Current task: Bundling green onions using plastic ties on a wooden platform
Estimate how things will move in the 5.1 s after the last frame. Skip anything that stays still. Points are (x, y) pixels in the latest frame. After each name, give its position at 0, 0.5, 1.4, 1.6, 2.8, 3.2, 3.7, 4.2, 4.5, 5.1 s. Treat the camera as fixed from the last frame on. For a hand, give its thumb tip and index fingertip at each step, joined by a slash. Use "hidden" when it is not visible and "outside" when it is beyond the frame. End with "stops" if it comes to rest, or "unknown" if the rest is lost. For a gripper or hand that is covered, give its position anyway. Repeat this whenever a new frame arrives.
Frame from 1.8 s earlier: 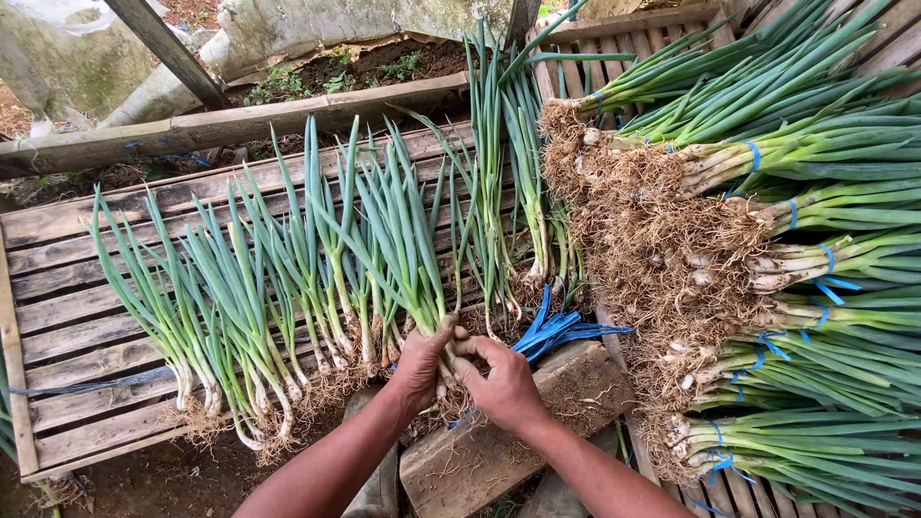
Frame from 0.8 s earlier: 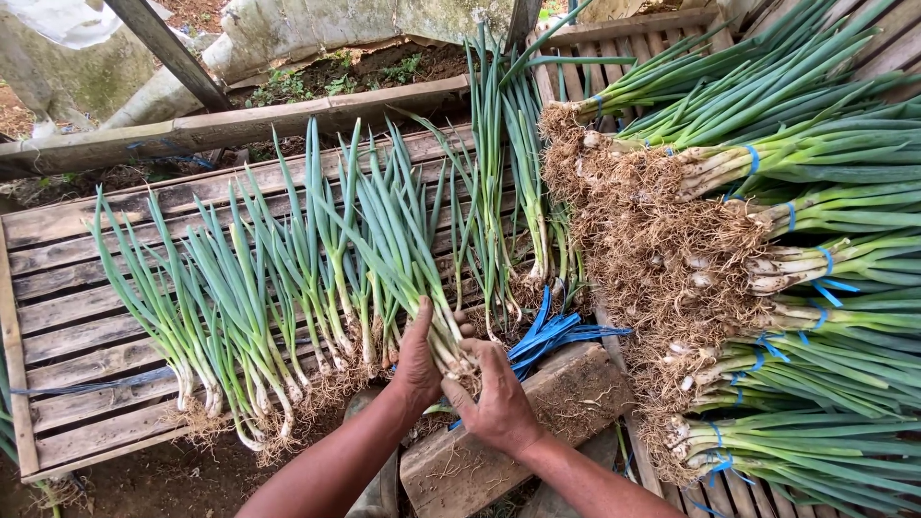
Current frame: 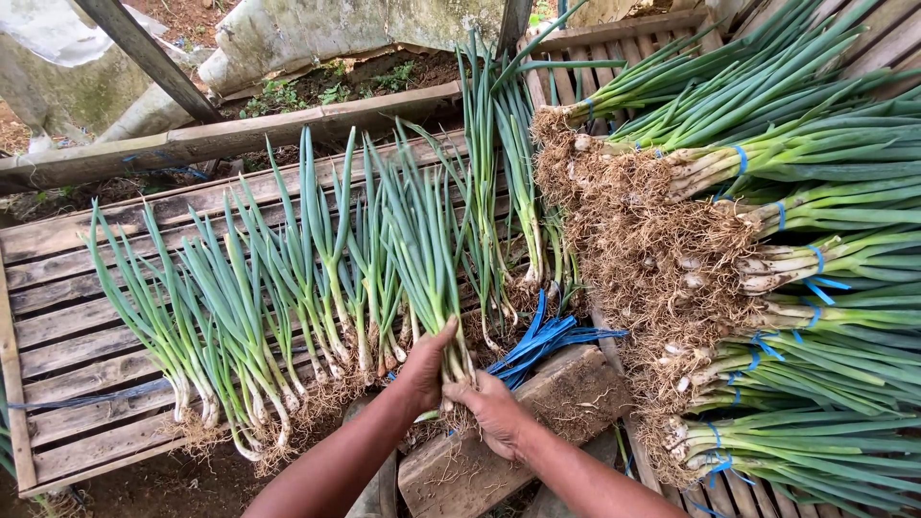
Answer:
bunch of green onions: (429, 281) (416, 271) (421, 256) (358, 239) (373, 250) (379, 247) (279, 231) (352, 249) (291, 227) (354, 250)
left hand: (456, 321)/(462, 335) (461, 304)/(453, 304) (471, 313)/(478, 319) (423, 280)/(418, 279) (411, 275)/(415, 283) (421, 274)/(418, 286) (324, 242)/(336, 248) (394, 270)/(394, 289) (334, 240)/(341, 246) (372, 280)/(382, 285)
right hand: (442, 389)/(444, 381) (432, 393)/(449, 365) (541, 315)/(471, 297) (509, 330)/(466, 311) (440, 387)/(453, 404) (446, 390)/(463, 412) (428, 467)/(447, 432) (438, 384)/(424, 392) (407, 517)/(442, 498) (418, 390)/(404, 384)

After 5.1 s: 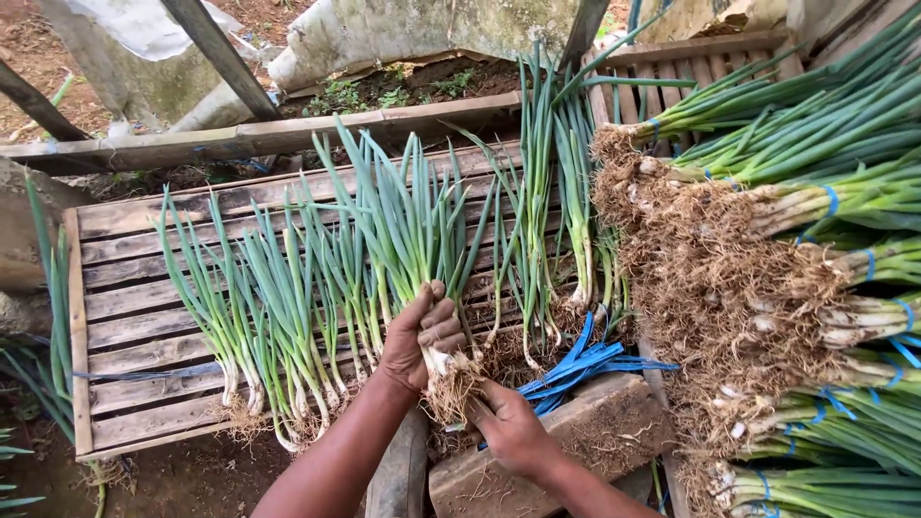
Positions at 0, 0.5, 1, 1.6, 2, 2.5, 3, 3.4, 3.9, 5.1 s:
bunch of green onions: (413, 259) (423, 234) (426, 282) (439, 290) (432, 300) (439, 302) (426, 300) (439, 302) (403, 287) (415, 287)
left hand: (427, 290)/(437, 296) (434, 287)/(449, 295) (457, 320)/(461, 326) (479, 331)/(483, 331) (465, 335)/(466, 342) (475, 356)/(494, 350) (458, 341)/(460, 339) (472, 352)/(489, 345) (432, 318)/(431, 323) (444, 325)/(441, 335)
right hand: (462, 403)/(447, 396) (463, 424)/(491, 450) (490, 404)/(494, 404) (482, 397)/(489, 370) (501, 376)/(498, 365) (476, 374)/(476, 378) (529, 369)/(534, 373) (492, 374)/(487, 381) (587, 343)/(586, 349) (582, 302)/(588, 296)

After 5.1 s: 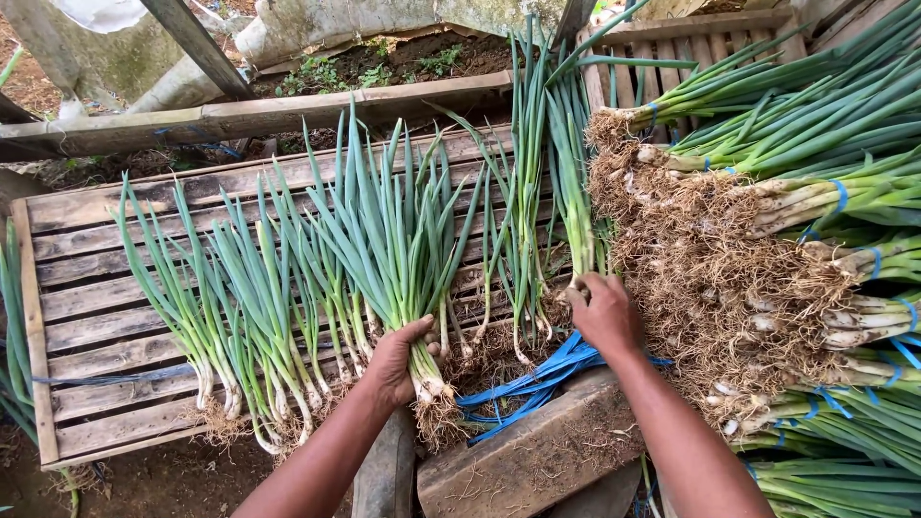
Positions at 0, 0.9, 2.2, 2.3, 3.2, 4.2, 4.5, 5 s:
bunch of green onions: (399, 281) (400, 281) (410, 282) (411, 283) (353, 258) (397, 271) stops
left hand: (430, 319)/(427, 330) (432, 319)/(430, 332) (437, 333)/(441, 333) (436, 334)/(442, 332) (390, 287)/(393, 288) (420, 306)/(430, 303) (407, 306)/(410, 304) (418, 309)/(426, 307)
right hand: (573, 293)/(579, 287) (573, 273)/(580, 270) (468, 366)/(455, 365) (467, 370)/(458, 365) (481, 407)/(481, 406) (484, 395)/(491, 404) (476, 400)/(490, 417) (482, 398)/(501, 413)

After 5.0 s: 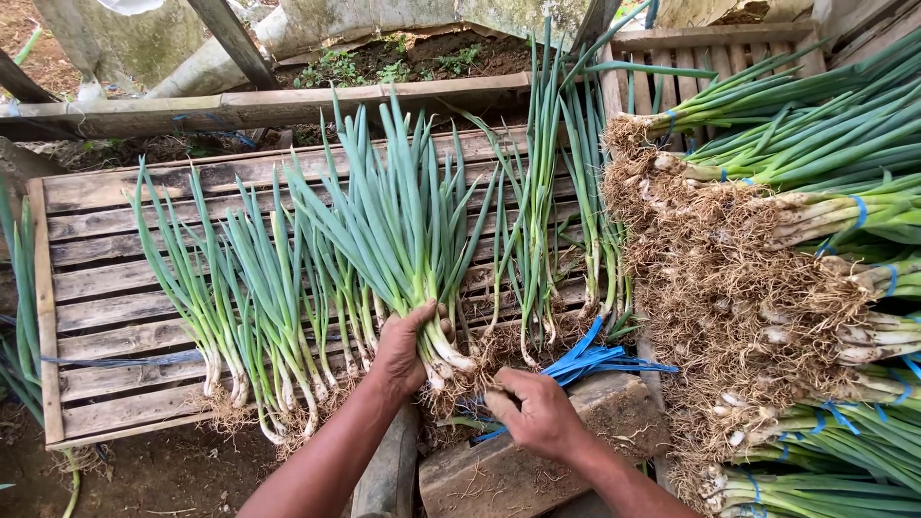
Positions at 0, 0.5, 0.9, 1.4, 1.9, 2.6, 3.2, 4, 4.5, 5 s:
bunch of green onions: (406, 266) (408, 267) (405, 267) (401, 266) (405, 270) (399, 258) (316, 239) (371, 259) (409, 258) (296, 227)
left hand: (431, 304)/(438, 303) (435, 307)/(440, 304) (430, 303)/(436, 304) (425, 302)/(431, 300) (440, 307)/(441, 312) (441, 298)/(418, 293) (380, 274)/(376, 278) (422, 294)/(406, 296) (436, 293)/(438, 299) (343, 242)/(340, 247)
right hand: (491, 397)/(510, 413) (482, 385)/(490, 382) (478, 426)/(473, 429) (469, 450)/(484, 449) (473, 389)/(473, 373) (492, 381)/(492, 381) (490, 430)/(469, 392) (477, 396)/(491, 413) (485, 414)/(500, 437) outside

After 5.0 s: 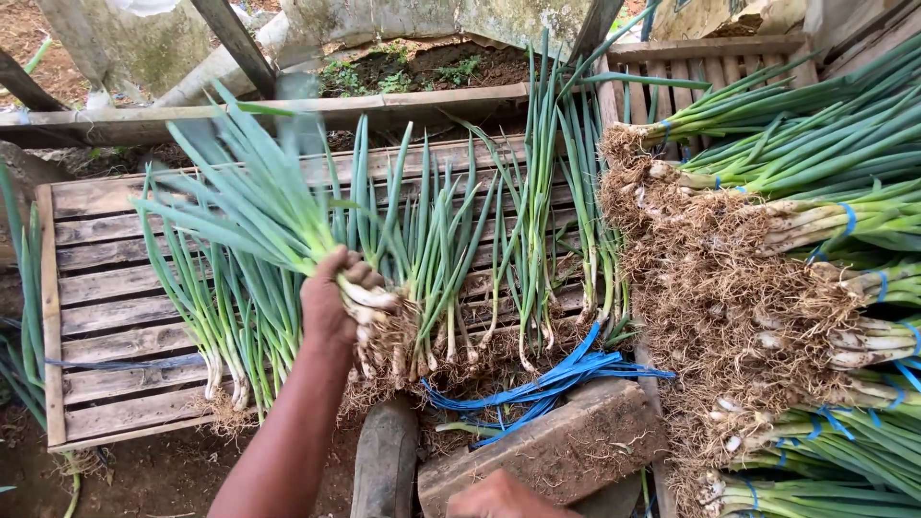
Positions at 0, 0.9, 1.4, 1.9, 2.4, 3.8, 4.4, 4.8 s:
bunch of green onions: (298, 233) (385, 253) (459, 268) (458, 298) (464, 311) (456, 307) (421, 273) (418, 280)
left hand: (344, 248)/(341, 253) (422, 279)/(417, 283) (478, 333)/(466, 311) (479, 361)/(476, 358) (473, 373)/(489, 369) (496, 369)/(492, 369) (463, 311)/(459, 299) (466, 318)/(464, 310)
right hand: outside (456, 399)/(459, 419) (444, 473)/(444, 475) (492, 396)/(490, 408) (489, 353)/(493, 341) (500, 351)/(500, 370) (475, 463)/(496, 451) (444, 452)/(436, 426)

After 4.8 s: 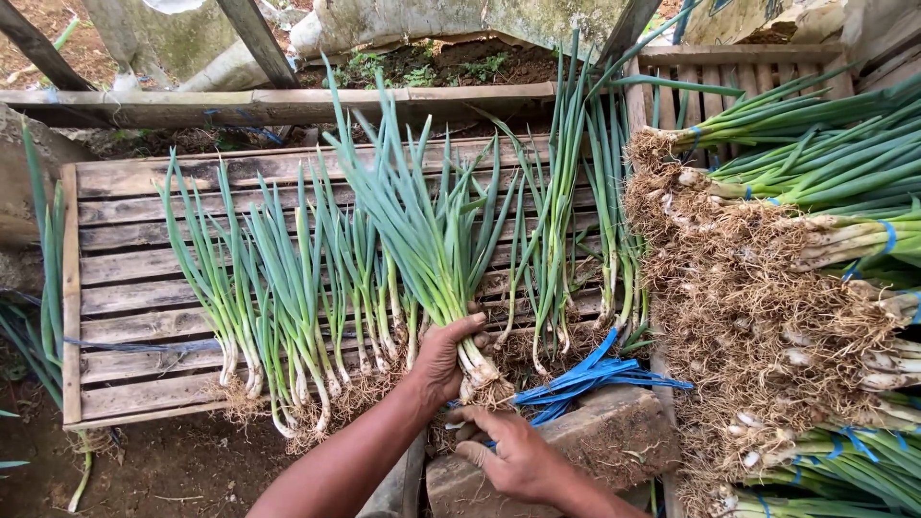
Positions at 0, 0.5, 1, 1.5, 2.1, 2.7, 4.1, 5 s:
bunch of green onions: (436, 276) (453, 285) (464, 291) (461, 291) (471, 306) (468, 296) (427, 282) (411, 271)
left hand: (483, 317)/(480, 308) (487, 334)/(487, 328) (502, 355)/(492, 350) (496, 353)/(490, 359) (493, 339)/(496, 350) (500, 334)/(492, 344) (458, 326)/(449, 329) (439, 312)/(429, 314)
right hand: (456, 450)/(448, 424) (472, 465)/(468, 466) (462, 506)/(457, 504) (523, 420)/(510, 420) (481, 412)/(478, 390) (491, 456)/(487, 422) (601, 339)/(597, 349) (557, 379)/(554, 372)

